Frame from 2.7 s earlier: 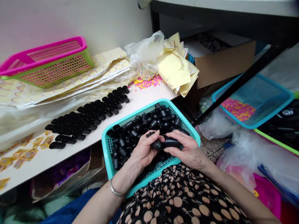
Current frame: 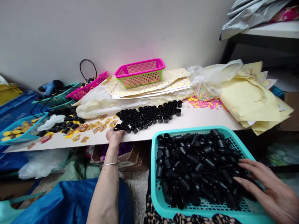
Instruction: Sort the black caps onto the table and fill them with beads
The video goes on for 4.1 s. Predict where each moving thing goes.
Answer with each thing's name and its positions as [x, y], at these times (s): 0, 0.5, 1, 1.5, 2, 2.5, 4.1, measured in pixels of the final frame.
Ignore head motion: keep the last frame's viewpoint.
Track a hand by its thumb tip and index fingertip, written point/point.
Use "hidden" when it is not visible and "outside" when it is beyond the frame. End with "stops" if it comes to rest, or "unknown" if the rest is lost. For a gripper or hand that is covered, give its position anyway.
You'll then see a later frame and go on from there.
black plastic cap: hidden hidden [125, 129] [183, 155] [184, 156] [190, 150] hidden
black plastic cap: hidden hidden hidden [204, 145] [230, 157] [221, 161] [212, 160]
right hand: [241, 182]/[239, 169] [226, 170]/[223, 161] [187, 161]/[182, 157] [203, 155]/[202, 138] [228, 161]/[233, 150] [225, 167]/[227, 155] [210, 165]/[211, 153]

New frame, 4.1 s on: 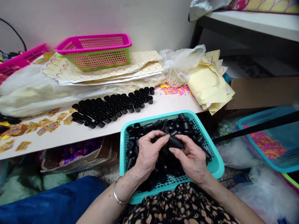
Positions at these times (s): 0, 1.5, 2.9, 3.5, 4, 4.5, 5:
black plastic cap: [176, 142] [75, 130] [75, 130] [75, 130] hidden hidden hidden
black plastic cap: hidden hidden [141, 152] [80, 134] [70, 128] hidden hidden
left hand: [168, 137]/[165, 133] [68, 132]/[73, 138] [153, 152]/[147, 137] [89, 132]/[83, 134] [78, 121]/[60, 131] [77, 111]/[66, 120] [130, 128]/[123, 122]
right hand: [171, 149]/[173, 138] [152, 157]/[146, 153] [142, 177]/[140, 140] [184, 152]/[182, 141] [187, 145]/[188, 137] [199, 148]/[197, 141] [183, 147]/[180, 136]

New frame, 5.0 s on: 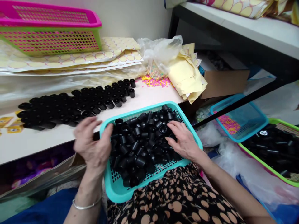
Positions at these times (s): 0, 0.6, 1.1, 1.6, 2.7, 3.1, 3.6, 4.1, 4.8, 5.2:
black plastic cap: hidden [187, 132] [198, 140] [192, 140] [184, 143] [174, 146] [60, 129] [59, 128] hidden hidden
left hand: [110, 125]/[100, 121] [147, 145]/[151, 149] [162, 162]/[160, 160] [171, 144]/[170, 142] [173, 147]/[172, 139] [179, 155]/[178, 142] [79, 126]/[65, 127] [71, 128]/[59, 130] [122, 131]/[126, 129] [137, 140]/[144, 134]
right hand: [169, 137]/[165, 128] [184, 137]/[183, 128] [195, 144]/[197, 135] [191, 146]/[191, 136] [185, 149]/[183, 139] [176, 154]/[173, 135] [185, 136]/[183, 135] [175, 144]/[170, 142] [173, 149]/[169, 142] [174, 145]/[173, 137]

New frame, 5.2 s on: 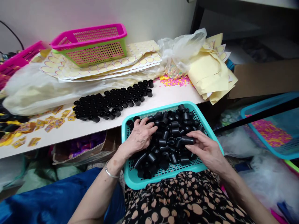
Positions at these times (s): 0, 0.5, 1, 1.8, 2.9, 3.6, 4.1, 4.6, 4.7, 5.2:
black plastic cap: [187, 141] [193, 138] [197, 141] [210, 141] [198, 142] [197, 141] [196, 139] [186, 142] [185, 143] [182, 145]
black plastic cap: hidden hidden hidden hidden [184, 138] [180, 135] [167, 126] hidden hidden hidden
left hand: [151, 135]/[158, 131] [153, 142]/[155, 135] [135, 155]/[136, 157] [185, 138]/[183, 142] [188, 140]/[184, 135] [183, 138]/[179, 133] [165, 125]/[166, 123] [165, 145]/[165, 144] [167, 144]/[165, 144] [175, 150]/[173, 148]
right hand: [187, 146]/[187, 138] [190, 143]/[191, 135] [194, 146]/[194, 136] [209, 147]/[208, 139] [196, 149]/[194, 138] [195, 147]/[194, 136] [192, 145]/[193, 134] [186, 148]/[184, 140] [186, 148]/[183, 140] [185, 150]/[180, 141]

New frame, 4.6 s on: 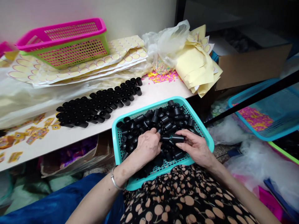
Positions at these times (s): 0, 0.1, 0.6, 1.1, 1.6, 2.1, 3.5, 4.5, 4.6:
black plastic cap: [177, 138] [176, 139] [173, 142] [161, 141] [143, 138] [89, 125] hidden hidden hidden
black plastic cap: hidden hidden hidden hidden hidden hidden [176, 120] [142, 138] [141, 138]
left hand: [158, 143]/[158, 143] [160, 142]/[158, 143] [167, 147]/[165, 145] [166, 156]/[163, 137] [142, 139]/[141, 132] [95, 122]/[86, 123] [102, 115]/[100, 120] [137, 122]/[138, 129] [137, 122]/[139, 129]
right hand: [178, 144]/[175, 136] [177, 144]/[174, 137] [175, 146]/[171, 138] [164, 144]/[158, 136] [145, 149]/[145, 129] [167, 142]/[165, 138] [183, 124]/[175, 121] [152, 141]/[141, 134] [152, 141]/[141, 133]

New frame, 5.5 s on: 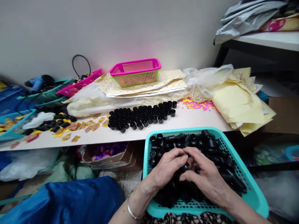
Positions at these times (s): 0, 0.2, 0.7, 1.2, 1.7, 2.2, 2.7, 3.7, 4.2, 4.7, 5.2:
black plastic cap: [183, 167] [173, 170] [131, 133] [133, 128] hidden hidden hidden hidden hidden hidden hidden
black plastic cap: hidden hidden hidden hidden hidden [226, 160] [218, 160] [197, 154] [208, 153] [208, 155] [210, 156]
black plastic cap: hidden hidden hidden hidden hidden hidden [200, 152] [187, 155] [187, 151] [189, 154] [189, 153]
left hand: [185, 156]/[193, 158] [179, 186]/[184, 168] [137, 132]/[131, 131] [149, 133]/[146, 131] [180, 153]/[178, 152] [191, 165]/[194, 165] [204, 154]/[200, 147] [194, 155]/[193, 152] [187, 151]/[185, 145] [190, 153]/[191, 149] [190, 153]/[190, 150]
right hand: [181, 172]/[181, 153] [178, 175]/[178, 166] [207, 159]/[205, 152] [195, 167]/[191, 166] [221, 162]/[219, 154] [227, 163]/[224, 156] [217, 168]/[220, 157] [200, 166]/[207, 140] [209, 160]/[210, 147] [212, 162]/[210, 150] [212, 162]/[212, 150]

